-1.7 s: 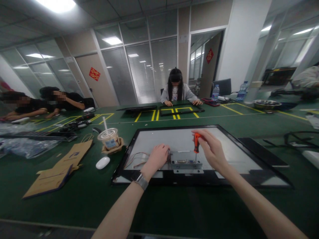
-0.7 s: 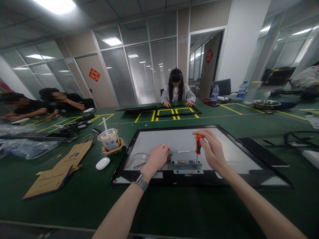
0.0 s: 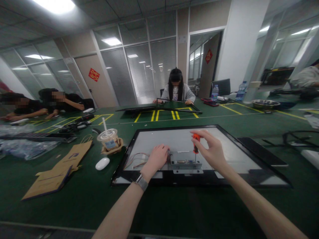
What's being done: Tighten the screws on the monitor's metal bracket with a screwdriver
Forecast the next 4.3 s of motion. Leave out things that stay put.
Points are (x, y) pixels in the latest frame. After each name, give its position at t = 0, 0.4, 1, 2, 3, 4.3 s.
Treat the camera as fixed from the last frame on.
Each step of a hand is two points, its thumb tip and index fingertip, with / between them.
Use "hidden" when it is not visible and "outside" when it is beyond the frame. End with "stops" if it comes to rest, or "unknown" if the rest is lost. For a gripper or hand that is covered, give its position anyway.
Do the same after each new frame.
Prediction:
right hand: (194, 139)/(190, 134) (199, 138)/(190, 133) (197, 138)/(191, 131) (199, 134)/(193, 133) (200, 135)/(196, 137) (193, 140)/(194, 141)

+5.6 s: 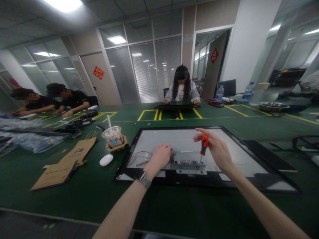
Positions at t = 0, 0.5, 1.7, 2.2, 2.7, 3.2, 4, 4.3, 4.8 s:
right hand: (208, 137)/(197, 131) (203, 141)/(194, 137) (206, 139)/(196, 135) (198, 141)/(196, 137) (203, 136)/(200, 139) (201, 136)/(200, 137) (204, 135)/(199, 137) (203, 136)/(195, 133) (203, 135)/(197, 134)

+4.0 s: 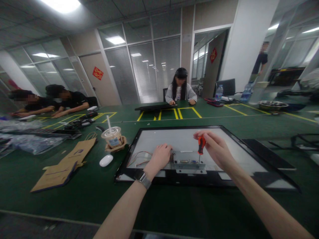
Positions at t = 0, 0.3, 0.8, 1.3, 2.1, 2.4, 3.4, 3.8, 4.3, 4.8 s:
right hand: (203, 135)/(198, 137) (202, 135)/(194, 133) (202, 134)/(196, 134) (202, 135)/(195, 135) (201, 135)/(195, 134) (197, 138)/(195, 138) (198, 138)/(194, 136) (198, 139)/(195, 138) (199, 137)/(194, 136) (202, 135)/(197, 135)

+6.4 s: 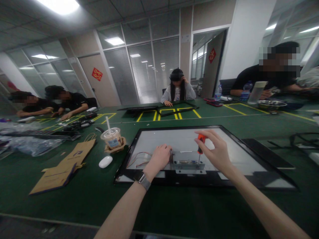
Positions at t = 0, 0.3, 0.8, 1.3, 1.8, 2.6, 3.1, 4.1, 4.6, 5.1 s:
orange and black screwdriver: (200, 148) (200, 148) (200, 149) (200, 148) (201, 149) (196, 148) (195, 145) (188, 154) (188, 151) (188, 151)
right hand: (197, 139)/(195, 134) (204, 138)/(194, 133) (203, 139)/(194, 134) (202, 137)/(195, 133) (204, 134)/(197, 135) (196, 143)/(189, 133) (199, 139)/(202, 130) (190, 151)/(188, 142) (196, 140)/(190, 138) (196, 139)/(189, 138)

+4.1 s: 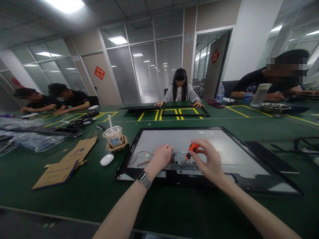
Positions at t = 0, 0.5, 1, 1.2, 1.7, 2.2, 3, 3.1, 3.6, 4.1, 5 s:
right hand: (191, 151)/(190, 142) (198, 141)/(192, 139) (198, 140)/(191, 139) (196, 143)/(194, 144) (193, 146)/(191, 145) (192, 145)/(190, 141) (191, 149)/(187, 147) (191, 149)/(188, 149) (190, 148)/(186, 145) (193, 145)/(187, 140) (193, 146)/(189, 135)

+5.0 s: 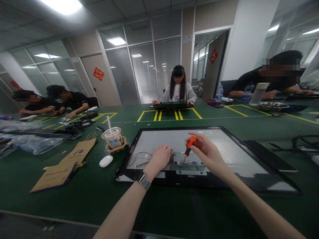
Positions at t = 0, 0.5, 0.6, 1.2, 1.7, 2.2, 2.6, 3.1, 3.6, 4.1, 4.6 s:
right hand: (192, 146)/(188, 135) (190, 147)/(187, 137) (189, 149)/(184, 140) (187, 149)/(184, 143) (186, 150)/(184, 139) (188, 149)/(187, 134) (187, 150)/(184, 136) (187, 150)/(184, 137) (188, 149)/(185, 137) (188, 150)/(185, 138) (189, 149)/(186, 135)

